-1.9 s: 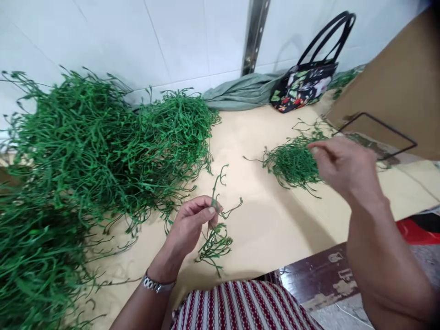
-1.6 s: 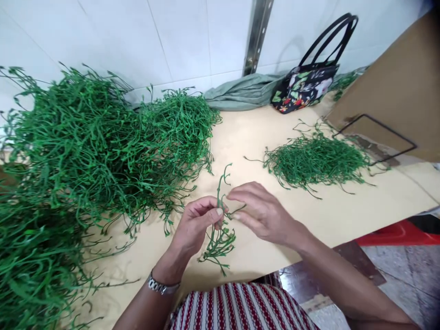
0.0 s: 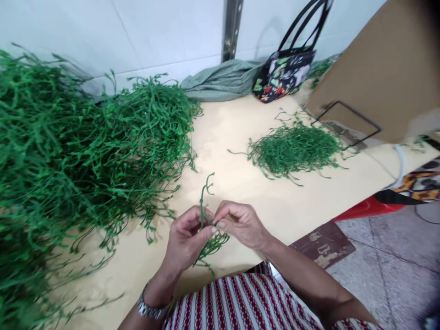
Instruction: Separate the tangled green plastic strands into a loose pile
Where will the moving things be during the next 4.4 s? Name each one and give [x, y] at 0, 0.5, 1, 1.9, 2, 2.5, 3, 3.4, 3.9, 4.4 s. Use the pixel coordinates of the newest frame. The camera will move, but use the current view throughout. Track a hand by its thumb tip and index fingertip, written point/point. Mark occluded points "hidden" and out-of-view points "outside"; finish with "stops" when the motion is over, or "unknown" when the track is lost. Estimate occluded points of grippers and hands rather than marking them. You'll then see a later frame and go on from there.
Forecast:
branched green plastic sprig: [206, 223] [202, 214] [204, 215] [208, 226] [208, 236] [200, 227] [203, 221] [190, 214] [189, 207] [191, 207]
left hand: [216, 229]/[211, 224] [217, 218]/[209, 208] unknown
right hand: [214, 225]/[213, 227] [211, 215]/[212, 218] [209, 212]/[212, 215] [215, 225]/[217, 233] [216, 228]/[220, 237] [208, 213]/[209, 217] [205, 226]/[206, 233] [269, 163]/[263, 160] [242, 192]/[237, 188] [205, 230]/[209, 228]

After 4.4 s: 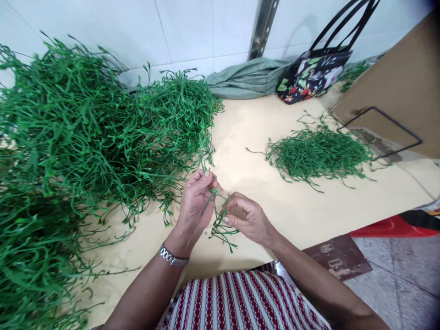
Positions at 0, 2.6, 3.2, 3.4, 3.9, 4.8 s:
branched green plastic sprig: [212, 194] [228, 209] [232, 219] [235, 226] [233, 228] [235, 229]
left hand: [213, 173]/[208, 179] [239, 213]/[235, 218] [236, 229]/[222, 241] [237, 235]/[222, 246] [241, 243]/[217, 248] [234, 236]/[235, 251]
right hand: [223, 218]/[227, 217] [239, 217]/[236, 220] [238, 225]/[239, 232] [238, 232]/[240, 238] [233, 237]/[237, 242] [235, 240]/[242, 243]

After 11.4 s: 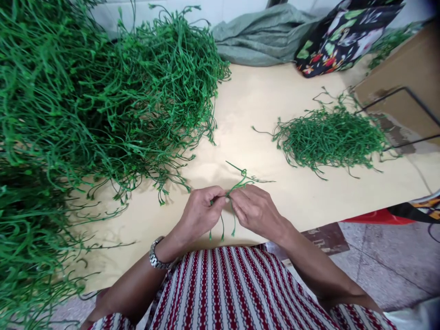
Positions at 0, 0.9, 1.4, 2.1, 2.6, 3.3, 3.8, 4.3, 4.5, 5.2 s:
branched green plastic sprig: [230, 192] [228, 190] [233, 188] [231, 188] [229, 189] [225, 189] [228, 206] [213, 182] [222, 185] [224, 185]
left hand: [225, 199]/[225, 208] [226, 199]/[225, 205] [230, 201]/[228, 204] [226, 200]/[224, 205] [230, 201]/[221, 205] [224, 198]/[222, 202] [233, 214]/[221, 221] [220, 186]/[218, 190] [226, 191]/[227, 190] [229, 196]/[227, 196]
right hand: [235, 198]/[232, 204] [230, 201]/[229, 200] [231, 205]/[230, 203] [236, 199]/[234, 203] [234, 201]/[232, 202] [232, 198]/[227, 198] [233, 214]/[233, 220] [313, 140]/[304, 141] [312, 131]/[315, 121] [233, 198]/[230, 202]

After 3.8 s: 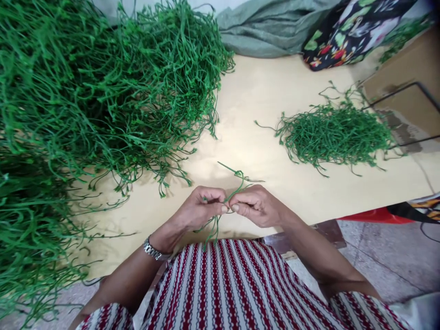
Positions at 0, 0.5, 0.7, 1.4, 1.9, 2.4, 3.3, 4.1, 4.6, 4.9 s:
branched green plastic sprig: [228, 199] [214, 174] [222, 178] [225, 178] [222, 182] [223, 180] [221, 177] [219, 181] [202, 167] [210, 160]
small bunch of green plastic strands: hidden hidden hidden hidden hidden hidden hidden [242, 191] [253, 188] [331, 130]
left hand: [232, 207]/[221, 213] [220, 179]/[218, 183] [227, 184]/[228, 184] [230, 189]/[227, 189] [223, 189]/[223, 192] [218, 190]/[217, 196] [226, 187]/[221, 190] [230, 187]/[223, 189] [220, 174]/[214, 178] [220, 168]/[212, 170]
right hand: [233, 207]/[232, 213] [317, 135]/[307, 136] [317, 126]/[320, 116] [233, 191]/[230, 195] [229, 191]/[222, 192] [227, 193]/[222, 199] [239, 180]/[235, 184] [230, 193]/[228, 197] [253, 178]/[248, 182] [318, 125]/[312, 128]

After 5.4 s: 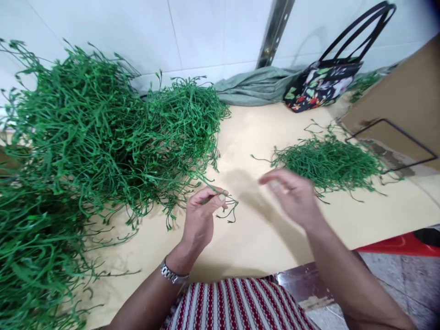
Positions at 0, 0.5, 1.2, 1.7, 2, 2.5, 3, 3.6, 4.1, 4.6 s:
branched green plastic sprig: [213, 188] [219, 189] [220, 198] [224, 195] [215, 202] [214, 211] [218, 205] [218, 206] [215, 206] [217, 199]
left hand: [225, 197]/[223, 199] [228, 195]/[223, 199] [233, 203]/[228, 203] [236, 206]/[230, 196] [237, 211]/[234, 208] [236, 214]/[241, 214] [235, 210]/[235, 209] [240, 212]/[238, 213] [238, 210]/[237, 211] [239, 206]/[236, 205]
right hand: [274, 180]/[268, 182] [241, 207]/[233, 209] [239, 205]/[236, 202] [238, 212]/[238, 211] [238, 214]/[239, 214] [240, 216]/[239, 217] [249, 210]/[249, 211] [235, 218]/[238, 222] [241, 218]/[239, 223] [245, 214]/[242, 217]

